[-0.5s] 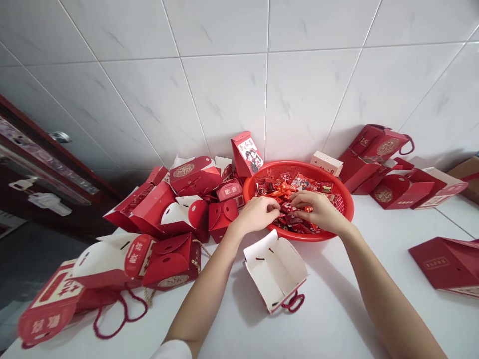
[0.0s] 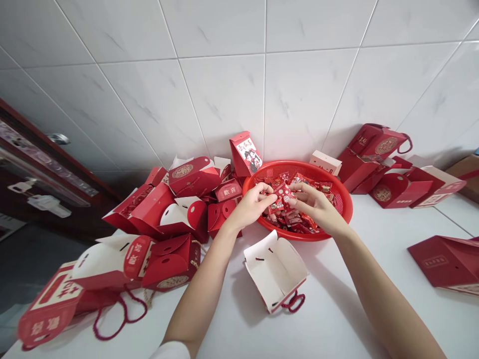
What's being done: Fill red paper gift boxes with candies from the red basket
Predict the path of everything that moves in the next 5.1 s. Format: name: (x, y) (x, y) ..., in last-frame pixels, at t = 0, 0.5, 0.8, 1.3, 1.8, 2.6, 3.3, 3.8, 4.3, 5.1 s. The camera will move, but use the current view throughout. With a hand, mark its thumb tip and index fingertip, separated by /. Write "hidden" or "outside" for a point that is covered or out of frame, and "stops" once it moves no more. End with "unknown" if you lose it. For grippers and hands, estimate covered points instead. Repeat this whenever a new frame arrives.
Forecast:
red gift box with white lining and cord handle: (275, 270) (275, 270) (275, 270) (272, 281) (271, 279) (279, 275) (283, 281) (281, 277) stops
red polka-dot candy packet: (283, 195) (289, 199) (292, 243) (276, 275) (273, 273) (275, 281) stops
red snack packet with cartoon figure: hidden hidden hidden hidden hidden hidden hidden (302, 185) (285, 198) (295, 234)
left hand: (279, 195)/(273, 197) (287, 206)/(275, 202) (269, 248)/(270, 239) (260, 258)/(271, 255) (256, 251)/(265, 260) (260, 252)/(269, 260) (265, 253)/(271, 268) (281, 248)/(290, 239) (285, 198)/(282, 188) (272, 221)/(278, 215)
right hand: (288, 200)/(287, 193) (288, 211)/(291, 199) (290, 256)/(287, 247) (284, 279)/(276, 282) (281, 269)/(263, 268) (317, 208)/(313, 211) (312, 192)/(307, 182) (308, 188)/(306, 188) (299, 191)/(300, 185) (299, 235)/(289, 214)

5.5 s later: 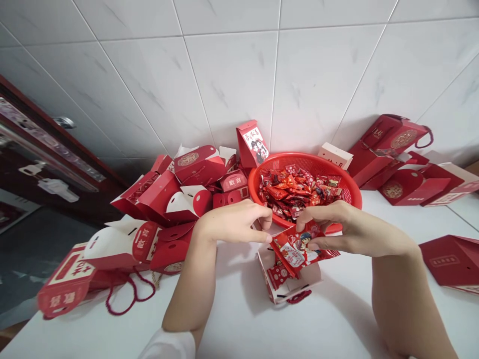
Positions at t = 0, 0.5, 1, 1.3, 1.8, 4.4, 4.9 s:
red gift box with white lining and cord handle: (288, 273) (287, 268) (289, 269) (292, 266) (294, 263) (279, 273) (285, 273)
red snack packet with cartoon figure: (303, 246) (283, 266) (286, 265) (320, 244) (313, 201) (273, 275) (281, 275)
left hand: (269, 240)/(262, 236) (261, 233)/(267, 235) (264, 231)/(270, 236) (275, 224)/(287, 236) (291, 251)/(298, 255) (260, 266)/(278, 258) (278, 244)/(289, 234)
right hand: (307, 243)/(301, 238) (297, 259)/(294, 271) (298, 261)/(305, 276) (331, 235)/(322, 243) (323, 196)/(318, 196) (293, 281)/(299, 293) (311, 196)/(301, 200)

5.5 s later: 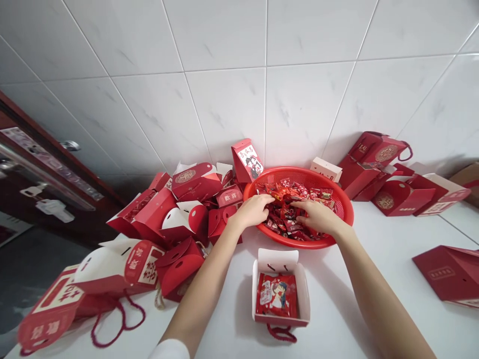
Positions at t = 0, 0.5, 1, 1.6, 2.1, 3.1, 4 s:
small red patterned candy packet: hidden hidden hidden hidden hidden (268, 211) (275, 227)
left hand: (265, 209)/(277, 201) (263, 215)/(276, 203) (271, 211)/(283, 205) (268, 194)/(273, 196) (255, 215)/(266, 217) (269, 220)/(268, 213) (268, 247)/(270, 232)
right hand: (300, 217)/(288, 205) (298, 213)/(294, 218) (289, 206)/(290, 213) (292, 203)/(293, 210) (305, 221)/(303, 226) (269, 221)/(269, 216) (289, 225)/(295, 226)

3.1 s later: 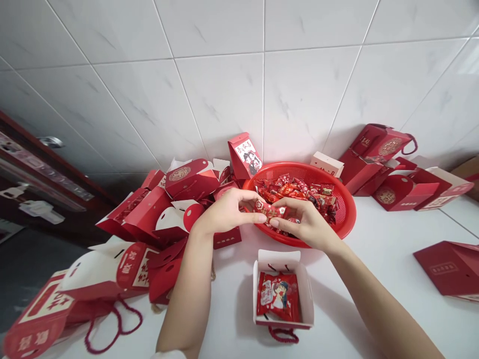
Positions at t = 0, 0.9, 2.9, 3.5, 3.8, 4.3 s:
red gift box with white lining and cord handle: (282, 291) (282, 291) (282, 292) (274, 284) (274, 294) (273, 307)
small red patterned candy packet: (268, 211) (276, 230) (258, 297) (258, 297) (258, 297) hidden
left hand: (269, 219)/(268, 212) (268, 249)/(270, 233) (260, 253)/(266, 254) (253, 246)/(257, 246) (265, 299)/(258, 279) (260, 289)/(261, 295)
right hand: (268, 221)/(268, 216) (290, 227)/(296, 227) (300, 271)/(323, 282) (302, 260)/(318, 275) (299, 260)/(308, 272) (293, 283)/(311, 298)

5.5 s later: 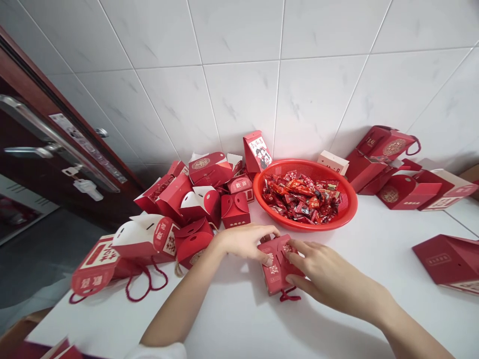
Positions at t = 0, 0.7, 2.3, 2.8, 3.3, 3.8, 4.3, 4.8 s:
red gift box with white lining and cord handle: (279, 264) (351, 258) (429, 256) stops
red gift box with gold emblem and cord handle: (385, 145) (385, 145) hidden (384, 140) (346, 180) (287, 244) (278, 250) (277, 256)
left hand: (273, 267)/(281, 241) (301, 271)/(298, 240) (324, 306)/(322, 307) (322, 305)/(322, 305) (322, 305)/(324, 305) (268, 202)/(267, 207) (269, 246)/(279, 221) (263, 227)/(281, 213)
right hand: (292, 272)/(292, 274) (352, 262)/(346, 243) unknown

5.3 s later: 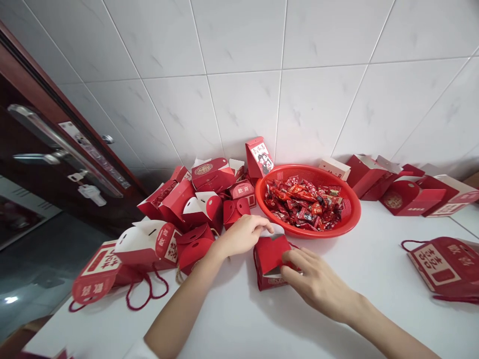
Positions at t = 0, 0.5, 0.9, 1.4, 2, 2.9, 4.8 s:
red gift box with gold emblem and cord handle: (273, 261) (270, 266) (275, 270) (271, 269) (279, 280) (280, 291) (279, 291)
left hand: (261, 227)/(274, 236) (276, 246)/(263, 258) (262, 254)/(271, 254) (256, 272)/(279, 239) (255, 280)/(289, 251) (262, 307)/(271, 308) unknown
right hand: (290, 268)/(288, 284) (280, 303)/(273, 295) (284, 275)/(285, 285) (283, 276)/(289, 283) (311, 316)/(306, 305) (313, 303)/(301, 316) (308, 291)/(300, 289)

